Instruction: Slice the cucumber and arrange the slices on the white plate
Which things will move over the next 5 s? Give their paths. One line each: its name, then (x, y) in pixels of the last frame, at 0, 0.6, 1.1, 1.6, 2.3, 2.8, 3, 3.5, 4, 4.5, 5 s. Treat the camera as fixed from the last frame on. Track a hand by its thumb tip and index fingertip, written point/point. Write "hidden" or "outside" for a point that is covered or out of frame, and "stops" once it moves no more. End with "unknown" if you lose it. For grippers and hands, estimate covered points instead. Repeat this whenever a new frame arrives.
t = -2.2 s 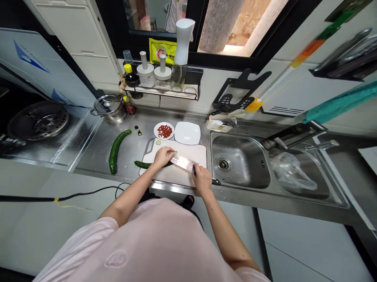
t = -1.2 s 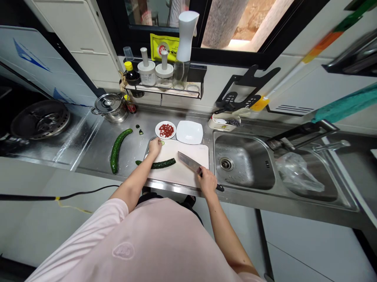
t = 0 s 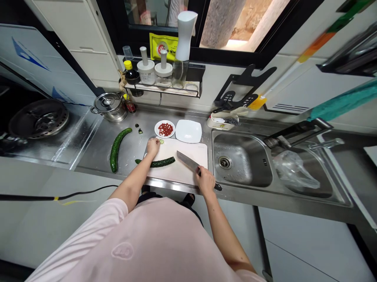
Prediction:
kitchen knife with black handle: (196, 168) (194, 164) (186, 163) (180, 163) (180, 164) (182, 168) (184, 172) (181, 167) (180, 166) (179, 164) (181, 167)
left hand: (159, 143)/(160, 142) (166, 155)/(166, 154) (170, 160)/(171, 159) (172, 161)/(173, 159) stops
right hand: (199, 174)/(198, 168) (196, 169)/(195, 167) (185, 166)/(185, 167) (182, 167)/(183, 168) (182, 168)/(182, 168) (185, 174)/(185, 174) (187, 177)/(187, 176) (185, 173)/(184, 172) (183, 171)/(183, 171) (182, 169)/(181, 168) (184, 172)/(183, 172)

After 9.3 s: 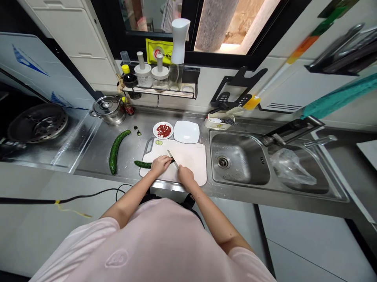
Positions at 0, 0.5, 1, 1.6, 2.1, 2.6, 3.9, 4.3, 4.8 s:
kitchen knife with black handle: (177, 166) (175, 161) (179, 168) (175, 161) (176, 163) (179, 169) (177, 165) (182, 171) (190, 164)
right hand: (181, 171)/(180, 170) (179, 166)/(177, 165) (183, 174)/(182, 173) (179, 166)/(177, 166) (180, 167)/(178, 167) (183, 174)/(182, 174) (181, 169)/(180, 169) (185, 175)/(185, 175) (192, 168)/(191, 166)

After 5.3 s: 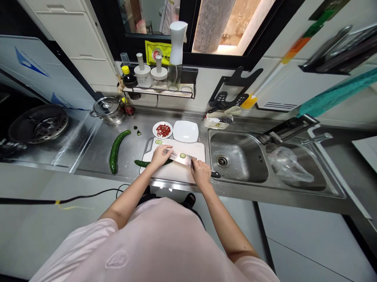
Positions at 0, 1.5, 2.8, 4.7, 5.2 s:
kitchen knife with black handle: (190, 161) (193, 166) (194, 165) hidden (179, 161)
thin cucumber slice: (183, 156) (161, 144) stops
left hand: (172, 150)/(173, 148) (160, 145)/(159, 143) (159, 144)/(161, 143) (167, 157)/(168, 156) (170, 160)/(172, 159)

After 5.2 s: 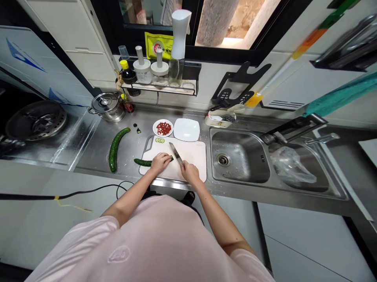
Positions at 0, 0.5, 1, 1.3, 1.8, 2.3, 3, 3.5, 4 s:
kitchen knife with black handle: (180, 161) (178, 161) (178, 162) (178, 162) (178, 162) (181, 169) (179, 165) (175, 159) (179, 164)
right hand: (182, 165)/(183, 165) (181, 167)/(182, 167) (181, 168)/(182, 167) (181, 168)/(182, 167) (180, 168)/(181, 168) (185, 175)/(185, 174) (183, 170)/(182, 169) (179, 164)/(178, 164) (182, 169)/(181, 169)

